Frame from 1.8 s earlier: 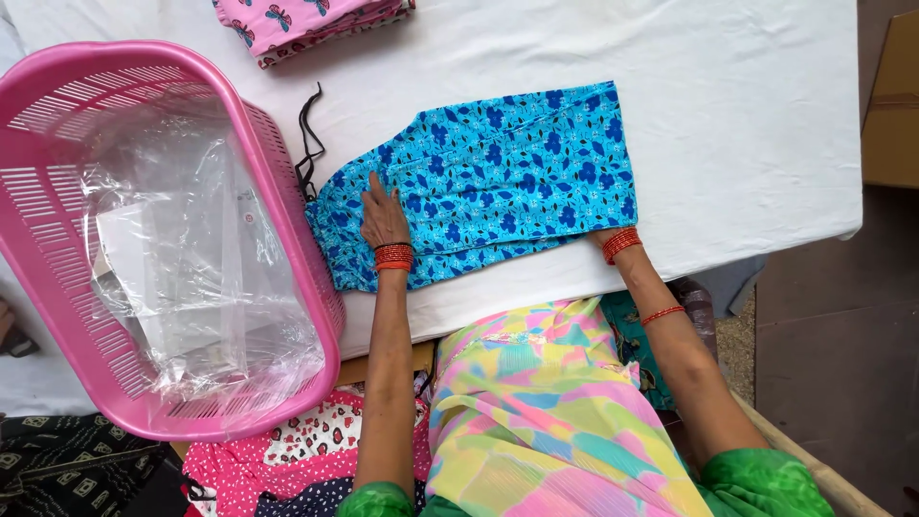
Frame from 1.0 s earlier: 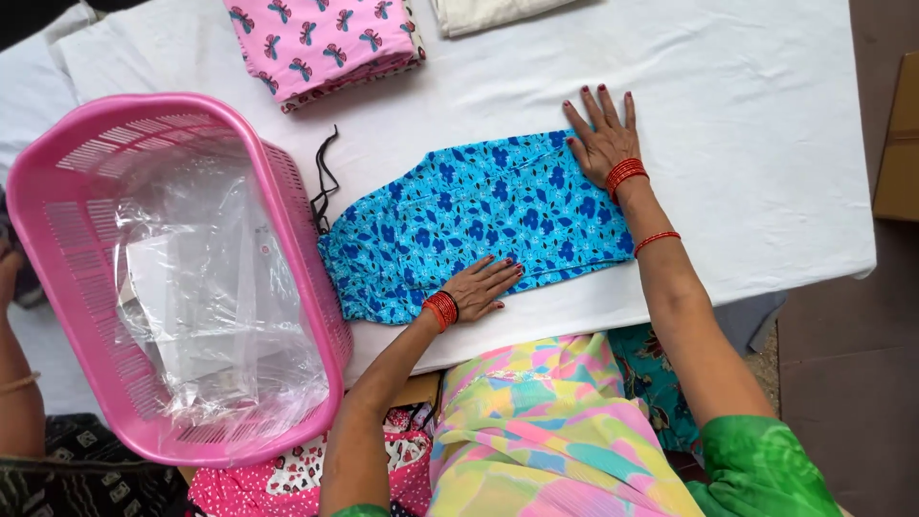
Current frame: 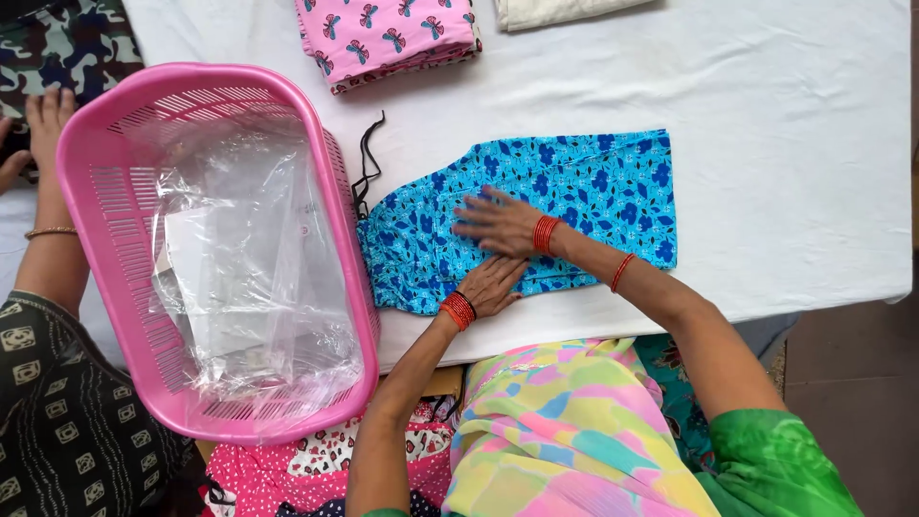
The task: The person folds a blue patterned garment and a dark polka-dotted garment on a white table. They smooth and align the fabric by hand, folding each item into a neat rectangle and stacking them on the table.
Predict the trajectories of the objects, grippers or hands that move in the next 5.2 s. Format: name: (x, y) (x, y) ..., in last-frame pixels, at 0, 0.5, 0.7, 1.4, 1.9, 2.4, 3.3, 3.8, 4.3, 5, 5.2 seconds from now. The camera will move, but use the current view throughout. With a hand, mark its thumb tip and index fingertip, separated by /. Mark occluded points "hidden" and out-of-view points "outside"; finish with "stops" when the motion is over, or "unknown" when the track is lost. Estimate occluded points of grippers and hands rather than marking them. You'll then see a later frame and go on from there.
blue floral patterned pants: (520, 220) (520, 220) (520, 220) (520, 220) (520, 220) (520, 220) (520, 220) (520, 220) (520, 220) (500, 222) (534, 223)
left hand: (521, 300)/(523, 270) (524, 298)/(524, 278) (492, 250)/(493, 240) (446, 206)/(425, 183) (535, 219)/(529, 183) (465, 183)/(445, 157) (521, 229)/(501, 196) (440, 256)/(422, 228) (582, 170)/(583, 135) (635, 133)/(639, 146) (697, 131)/(696, 143)
right hand: (478, 243)/(455, 223) (439, 210)/(433, 170) (489, 232)/(499, 190) (667, 230)/(710, 210) (574, 191)/(585, 151) (646, 147)/(684, 109) (571, 242)/(602, 206) (646, 218)/(684, 197) (620, 226)/(643, 232) (630, 249)/(631, 240) (675, 252)/(677, 245)

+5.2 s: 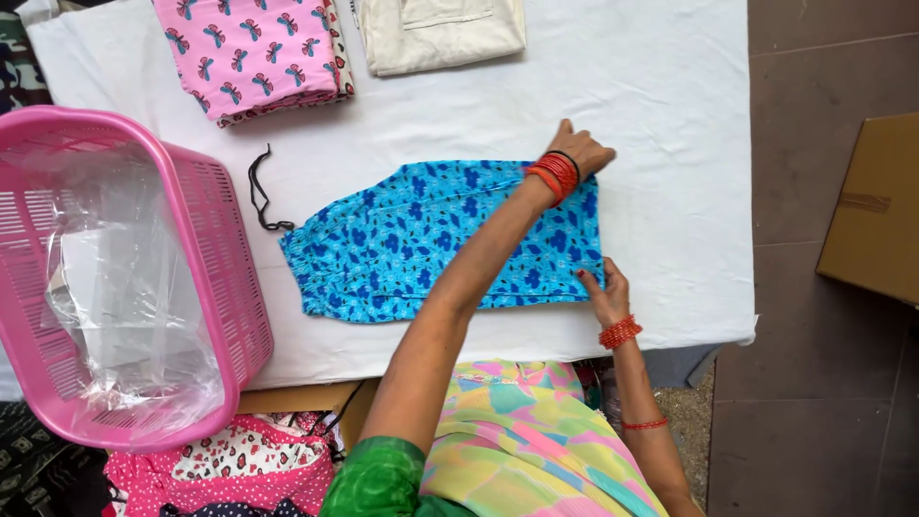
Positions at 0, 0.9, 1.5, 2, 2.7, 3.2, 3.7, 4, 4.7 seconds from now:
blue floral patterned pants: (438, 241) (474, 231) (408, 236) (408, 245) (410, 241) (419, 242) stops
left hand: (597, 153)/(597, 165) (459, 215)/(455, 185) (398, 279)/(406, 268) (353, 308)/(379, 296) (358, 300)/(354, 306) (430, 243)/(409, 205) (349, 207)/(332, 181) (350, 205)/(332, 179) (373, 268)/(352, 241)
right hand: (579, 270)/(582, 263) (604, 245)/(604, 242) (366, 282)/(356, 263) (357, 321)/(352, 298) (437, 298)/(442, 254) (427, 233)/(425, 193) (464, 178)/(498, 147) (487, 252)/(501, 209) (487, 278)/(508, 245)

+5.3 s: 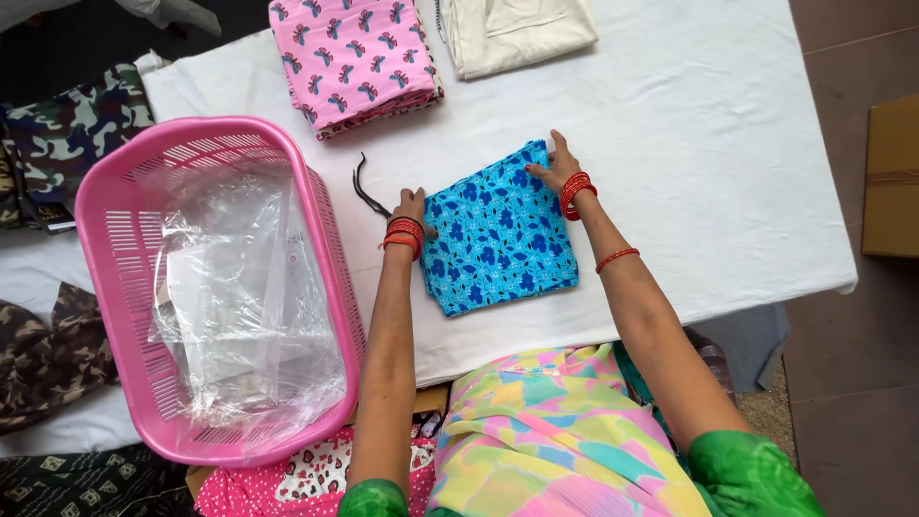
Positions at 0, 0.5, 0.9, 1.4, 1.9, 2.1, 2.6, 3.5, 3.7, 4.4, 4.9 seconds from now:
blue floral patterned pants: (497, 233) (492, 162) (505, 148) (508, 210) (506, 216) (506, 216) (506, 211) (502, 212) (505, 210) (516, 226) (516, 226)
left hand: (441, 232)/(420, 190) (426, 179)/(414, 155) (432, 201)/(440, 200) (441, 272)/(453, 268) (557, 201)/(575, 179) (542, 173)/(564, 157) (568, 135)/(553, 129) (563, 119)/(556, 116) (564, 118)/(554, 115) (534, 181)/(534, 159) (467, 184)/(462, 155)
right hand: (527, 168)/(562, 128) (555, 117)/(560, 104) (592, 183)/(586, 173) (610, 260)/(586, 253) (518, 232)/(549, 202) (513, 240)/(543, 208) (511, 240)/(539, 207) (523, 201)/(553, 170) (538, 228)/(568, 196) (527, 262)/(544, 224) (517, 271)/(518, 234)

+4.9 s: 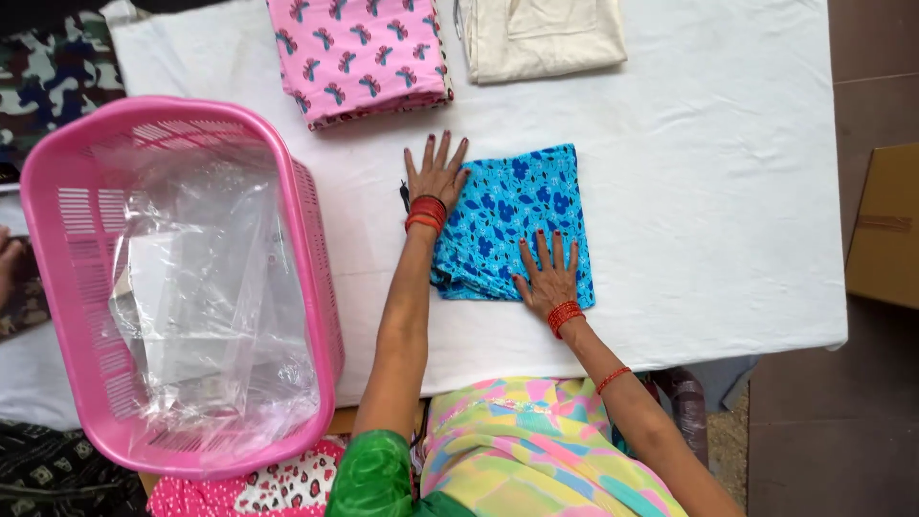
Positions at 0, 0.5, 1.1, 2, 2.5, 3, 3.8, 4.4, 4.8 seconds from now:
left hand: (473, 174)/(472, 142) (496, 213)/(481, 181) (491, 237)/(467, 203) (495, 228)/(483, 192) (491, 231)/(480, 197) (489, 234)/(475, 200) (491, 266)/(479, 234) (434, 296)/(431, 268) (455, 280)/(423, 268)
right hand: (513, 271)/(520, 233) (500, 234)/(498, 200) (487, 256)/(493, 212) (495, 256)/(498, 219) (560, 172)/(581, 134) (608, 226)/(641, 199) (603, 275)/(625, 244) (617, 277)/(587, 259) (604, 277)/(581, 255)

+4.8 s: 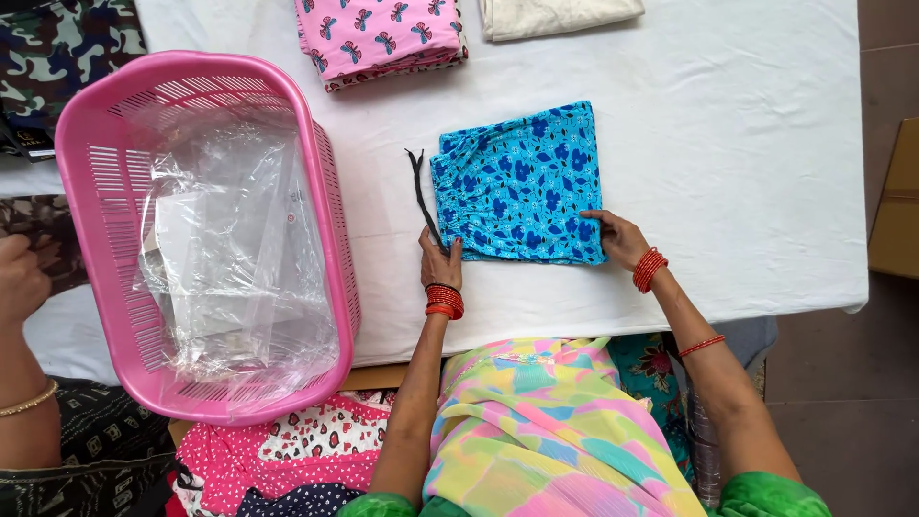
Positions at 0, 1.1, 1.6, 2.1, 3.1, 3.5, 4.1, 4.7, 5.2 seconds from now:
blue floral patterned pants: (520, 187) (511, 211) (415, 53) outside (382, 7) (372, 26) stops
navy polka-dot garment: (294, 503) (294, 503) (294, 503) (294, 503) (294, 503) (294, 503) (294, 503) (294, 503) (271, 513)
left hand: (456, 239)/(424, 228) (423, 220)/(409, 212) (304, 66)/(273, 54) outside (325, 39)/(281, 17) (349, 40)/(308, 10) (438, 194)/(409, 161) (311, 449)/(275, 459) (277, 505)/outside
right hand: (606, 234)/(582, 212) (584, 183)/(567, 172) (503, 17)/(510, 1) outside outside (394, 77)/(387, 32) (485, 205)/(486, 169) (494, 273)/(487, 240) (500, 287)/(490, 258)

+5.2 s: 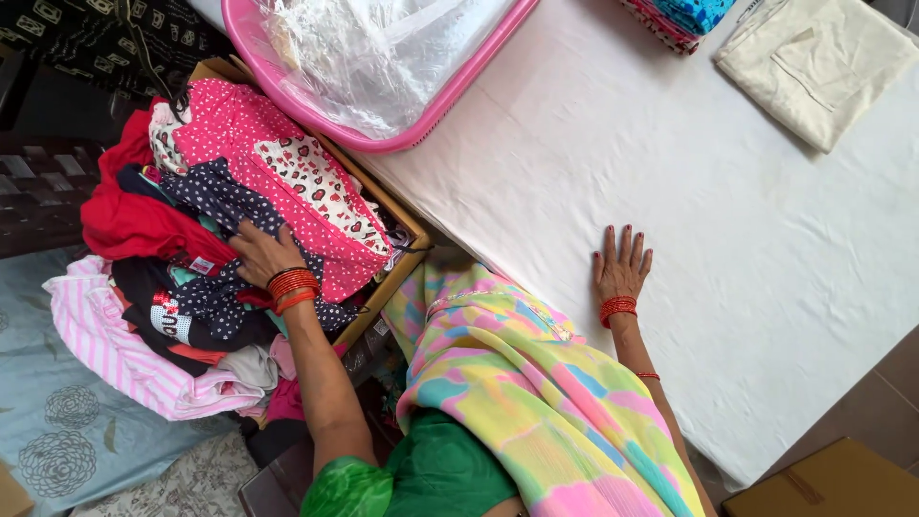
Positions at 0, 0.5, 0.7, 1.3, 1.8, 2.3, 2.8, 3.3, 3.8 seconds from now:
navy polka-dot garment: (230, 237) (314, 254) (636, 332) (776, 297) (759, 320) outside (864, 286) (848, 319) (823, 315)
left hand: (283, 225)/(247, 216) (223, 214)/(238, 214) (606, 295)/(596, 295) (705, 224)/(723, 205) (647, 250)/(656, 237) (866, 250)/outside (882, 196)/(885, 164) (781, 260)/(780, 263) (783, 267)/(857, 232)
right hand: (597, 251)/(611, 225) (593, 270)/(611, 244) (584, 275)/(614, 234) (715, 297)/(694, 278) (707, 332)/(698, 330) (743, 292)/(891, 296) (756, 274)/(797, 261) outside outside

